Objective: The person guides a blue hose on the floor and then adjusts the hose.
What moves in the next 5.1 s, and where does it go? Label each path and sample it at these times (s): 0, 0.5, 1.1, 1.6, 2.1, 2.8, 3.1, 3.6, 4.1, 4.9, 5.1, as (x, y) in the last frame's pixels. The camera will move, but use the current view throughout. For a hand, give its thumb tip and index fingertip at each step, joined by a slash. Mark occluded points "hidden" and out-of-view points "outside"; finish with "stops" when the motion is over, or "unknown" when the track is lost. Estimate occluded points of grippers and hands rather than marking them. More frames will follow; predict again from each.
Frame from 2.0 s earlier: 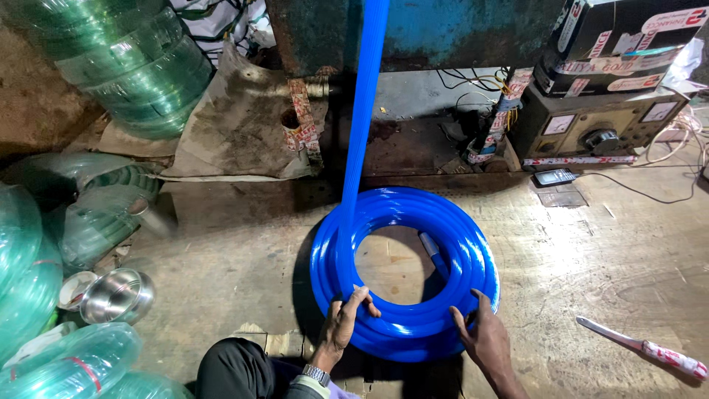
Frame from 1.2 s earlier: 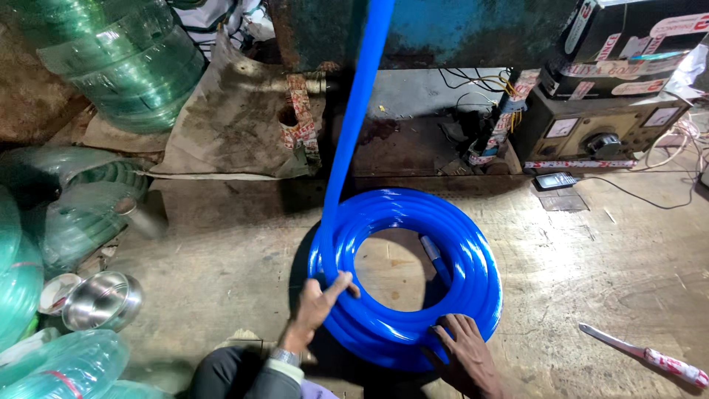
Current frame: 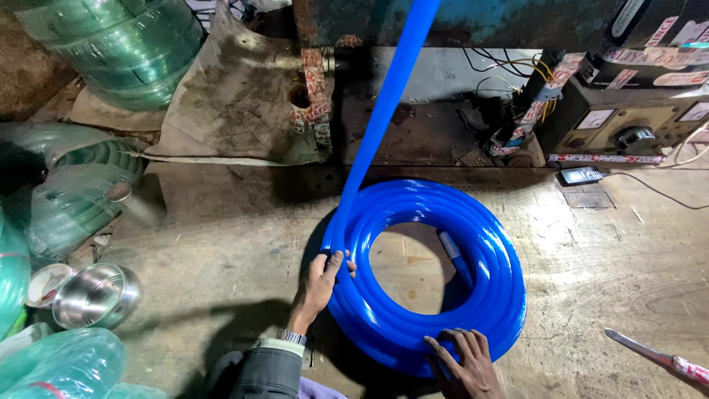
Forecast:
coiled blue hose: (417, 202) (414, 202) (413, 203) (410, 202) (411, 201) (408, 202) (398, 195) (403, 198) stops
left hand: (338, 251)/(350, 257) (339, 250)/(348, 257) (340, 248)/(333, 246) (344, 249)/(332, 239) (346, 249)/(331, 231) (344, 246)/(337, 237) (343, 245)/(337, 236) (343, 244)/(341, 225) (343, 245)/(345, 230) stops
right hand: (429, 356)/(425, 335) (428, 357)/(412, 335) (392, 350)/(380, 318) (382, 345)/(377, 315) (380, 337)/(372, 313) (422, 92)/(447, 43) (414, 54)/(425, 17) (475, 86)/(492, 83) (479, 114)/(503, 111) (482, 139)/(498, 132) (487, 137)/(504, 130)

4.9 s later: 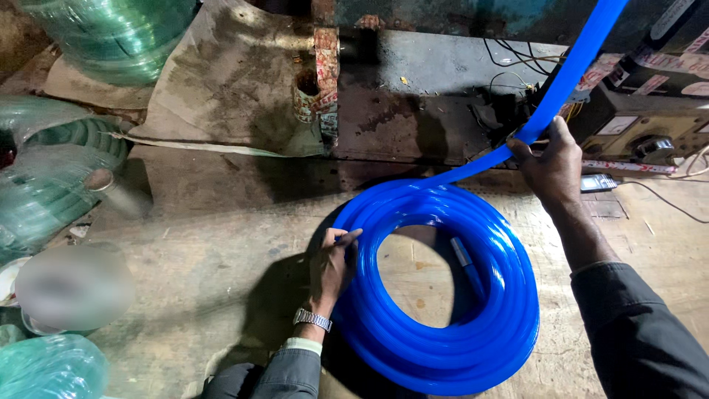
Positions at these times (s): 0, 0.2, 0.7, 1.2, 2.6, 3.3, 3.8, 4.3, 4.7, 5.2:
coiled blue hose: (423, 205) (423, 205) (423, 204) (423, 205) (423, 204) (424, 203) (429, 205) (435, 205) (440, 205) (443, 207)
left hand: (355, 244)/(360, 230) (355, 242)/(359, 231) (354, 243)/(358, 230) (355, 241)/(359, 229) (355, 241)/(357, 229) (355, 241)/(358, 229) (353, 244)/(356, 230) (354, 244)/(356, 230) (353, 250)/(355, 236) (353, 261)/(354, 244)
right hand: (512, 143)/(531, 136) (520, 141)/(540, 135) (534, 153)/(551, 148) (537, 166)/(551, 163) (538, 190)/(548, 186) (527, 212)/(528, 205) (577, 199)/(587, 200) (582, 256)/(589, 243) (572, 278)/(586, 260) (547, 306)/(557, 286)

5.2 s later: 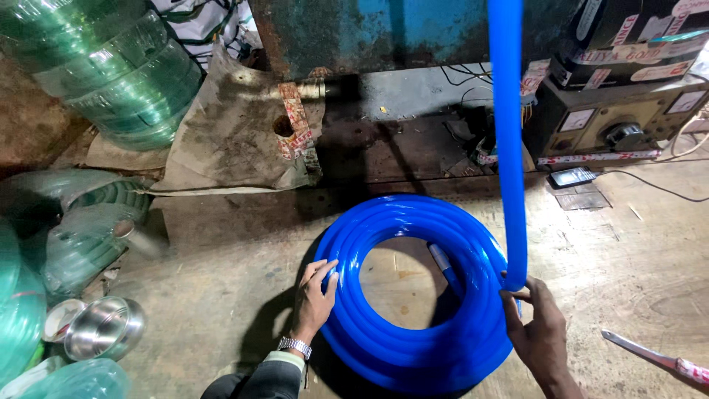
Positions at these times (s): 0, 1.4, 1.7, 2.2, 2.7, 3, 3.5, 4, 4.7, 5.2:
left hand: (336, 276)/(336, 261) (445, 246)/(442, 234) (461, 267)/(469, 263) (498, 306)/(502, 300) (483, 311)/(489, 309) (476, 323)/(483, 322) (458, 328)/(462, 332) (432, 343)/(441, 343) (409, 355)/(427, 351) (397, 358)/(413, 350)
right hand: (504, 296)/(509, 275) (487, 320)/(479, 291) (520, 314)/(503, 288) (513, 292)/(515, 287) (500, 304)/(511, 289) (496, 307)/(507, 286) (495, 313)/(510, 290) (493, 318)/(511, 293) (489, 331)/(510, 303) (477, 351)/(492, 323)

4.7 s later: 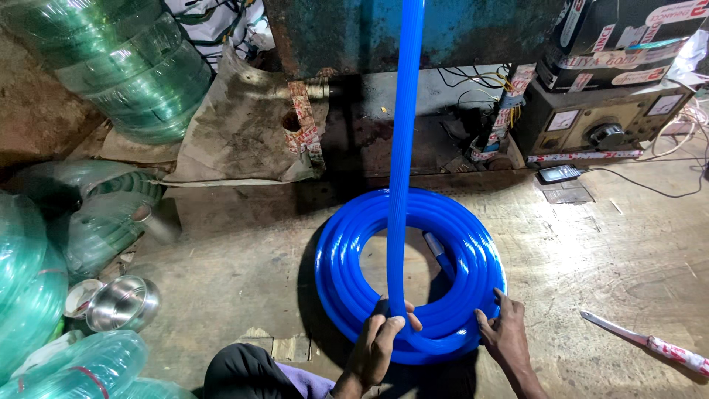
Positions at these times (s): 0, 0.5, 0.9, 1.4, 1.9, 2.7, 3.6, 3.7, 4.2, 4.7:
coiled blue hose: (404, 208) (404, 207) (403, 208) (402, 208) (399, 207) (394, 206) stops
left hand: (399, 317)/(414, 316) (389, 322)/(402, 317) (389, 313)/(391, 310) (360, 254)/(351, 237) (330, 256)/(336, 269) (330, 259)/(341, 269) (325, 233)/(328, 231) (322, 236)/(324, 234) (321, 239)/(312, 254) (324, 242)/(314, 241)
right hand: (475, 312)/(494, 287) (463, 328)/(477, 303) (450, 356)/(445, 336) (447, 355)/(444, 336) (431, 357)/(427, 338) (429, 368)/(419, 340) (374, 346)/(366, 325) (365, 340)/(358, 322) (368, 339)/(357, 317) (351, 326)/(345, 307)

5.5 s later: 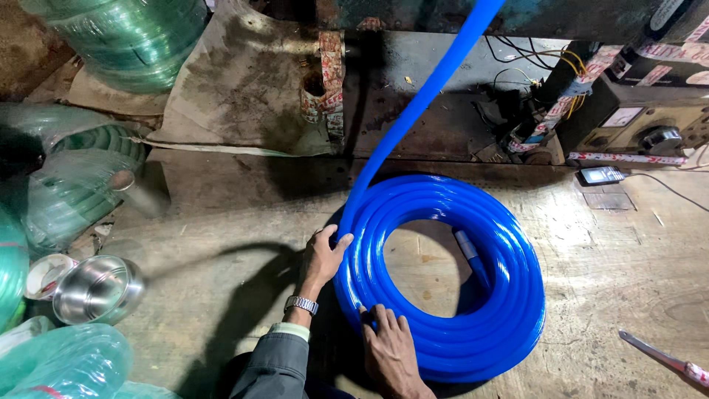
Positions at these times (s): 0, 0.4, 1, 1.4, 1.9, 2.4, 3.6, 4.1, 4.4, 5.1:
left hand: (350, 234)/(337, 226) (353, 234)/(340, 221) (351, 233)/(348, 215) (352, 229)/(352, 218) stops
right hand: (371, 337)/(362, 308) (367, 310)/(368, 293) (485, 41)/outside (478, 14)/outside (534, 58)/(566, 36) (530, 91)/(557, 76) (545, 134)/(568, 126) (528, 151)/(550, 144) (551, 155)/(575, 148) (545, 169)/(573, 167)

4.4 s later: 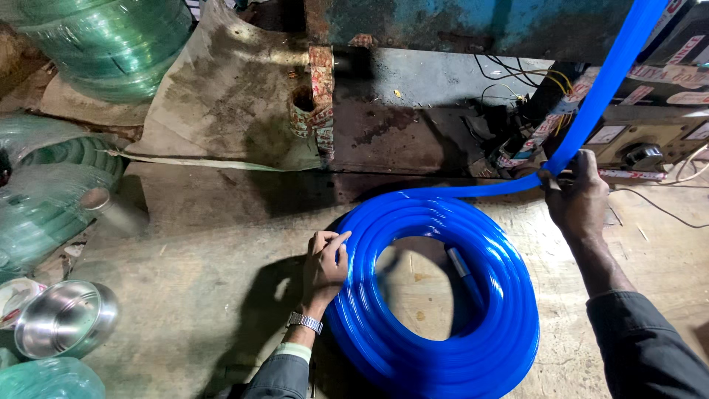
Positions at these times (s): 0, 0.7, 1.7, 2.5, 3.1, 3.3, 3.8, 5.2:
coiled blue hose: (421, 215) (421, 214) (424, 213) (426, 213) (433, 215) (434, 216) stops
left hand: (342, 247)/(349, 232) (342, 245)/(348, 231) (345, 244)/(350, 231) (344, 248)/(349, 237) (345, 258)/(348, 244) (343, 258)/(348, 244) (342, 267)/(343, 248) (428, 264)/(427, 243)
right hand: (542, 171)/(566, 165) (536, 185)/(563, 183) (527, 212)/(544, 201) (534, 224)/(539, 217) (575, 219)/(591, 204) (579, 238)/(590, 222) (571, 254)/(589, 243) (546, 321)/(559, 297)

